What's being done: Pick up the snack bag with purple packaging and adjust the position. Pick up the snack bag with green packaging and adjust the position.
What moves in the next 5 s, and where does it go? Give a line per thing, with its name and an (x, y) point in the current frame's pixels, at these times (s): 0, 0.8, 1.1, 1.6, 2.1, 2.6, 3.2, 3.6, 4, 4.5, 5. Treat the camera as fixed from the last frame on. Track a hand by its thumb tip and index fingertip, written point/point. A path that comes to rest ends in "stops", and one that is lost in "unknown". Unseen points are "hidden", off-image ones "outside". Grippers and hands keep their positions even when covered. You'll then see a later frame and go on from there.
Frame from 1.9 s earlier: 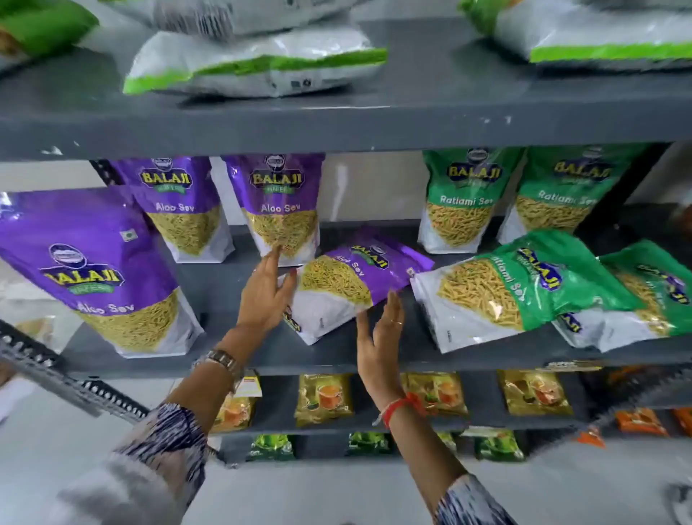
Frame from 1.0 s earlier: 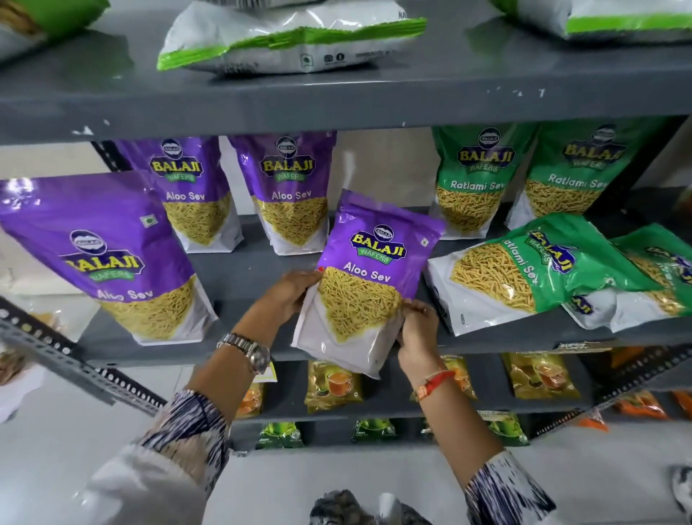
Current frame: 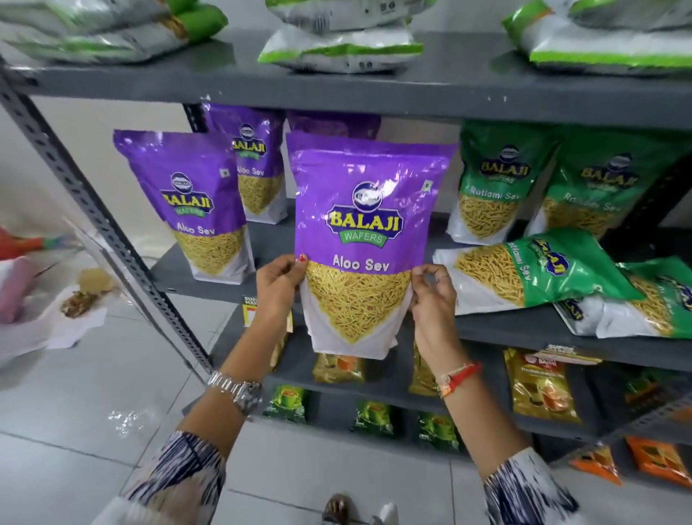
purple Balaji Aloo Sev bag: (362, 247) (303, 220) (298, 223) stops
green Balaji Ratlami Sev bag: (530, 271) (530, 271) (530, 271) (530, 271) (521, 270) (571, 272) (599, 294) (536, 235) (506, 230) (511, 223) (511, 223)
left hand: (306, 260)/(312, 266) (262, 228)/(266, 231) (270, 238)/(250, 227) (463, 225)/(459, 218) (507, 244)/(500, 242) (489, 262)/(508, 265) (493, 286)/(519, 289) (470, 239)/(466, 236) (453, 235)/(450, 233) (586, 247)/(581, 243) (604, 265)/(591, 263)
right hand: (414, 269)/(416, 270) (344, 229)/(342, 228) (370, 247)/(374, 240) (520, 292)/(531, 304) (538, 302)/(535, 304) (618, 296)/(622, 297) (664, 322)/(673, 324) (596, 251)/(604, 250) (563, 239)/(564, 238) (673, 299)/outside (657, 338)/(642, 339)

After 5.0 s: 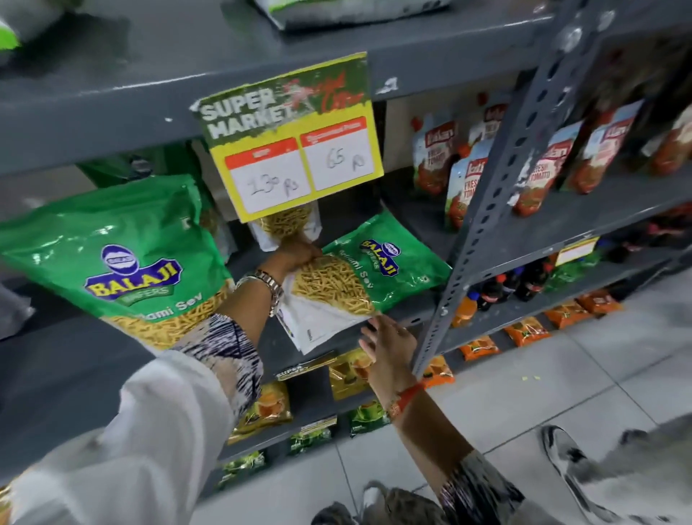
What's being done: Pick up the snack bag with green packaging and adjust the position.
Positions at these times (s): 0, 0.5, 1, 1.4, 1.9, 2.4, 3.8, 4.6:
green Balaji Ratlami Sev bag: (135, 276) (135, 276) (135, 276) (135, 276) (135, 276) (135, 276) (135, 276) (169, 289)
green Balaji Ratlami Sev bag: (355, 279) (361, 291) (309, 368) (295, 381) (341, 277) (321, 243) (324, 250) (324, 250)
left hand: (322, 254)/(315, 253) (307, 287)/(304, 289) (213, 446)/(221, 449) (191, 472)/(199, 477) (270, 327)/(272, 317) (265, 288)/(264, 278) (69, 332)/(63, 323) (132, 333)/(130, 315)
right hand: (372, 321)/(369, 320) (399, 326)/(395, 335) (399, 406)/(398, 410) (393, 418)/(389, 427) (402, 291)/(398, 294) (372, 249)/(365, 249) (203, 328)/(232, 295) (191, 326)/(230, 291)

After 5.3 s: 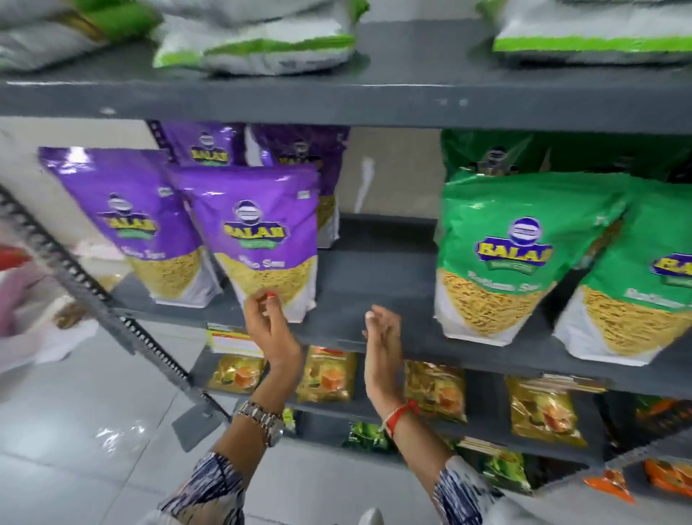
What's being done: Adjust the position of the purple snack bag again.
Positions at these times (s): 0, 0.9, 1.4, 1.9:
left hand: (272, 298)/(275, 290) (234, 260)/(233, 256) (137, 307)/(138, 300) (97, 246)/(128, 251)
right hand: (368, 315)/(367, 310) (293, 265)/(303, 257) (229, 320)/(234, 315) (161, 252)/(204, 249)

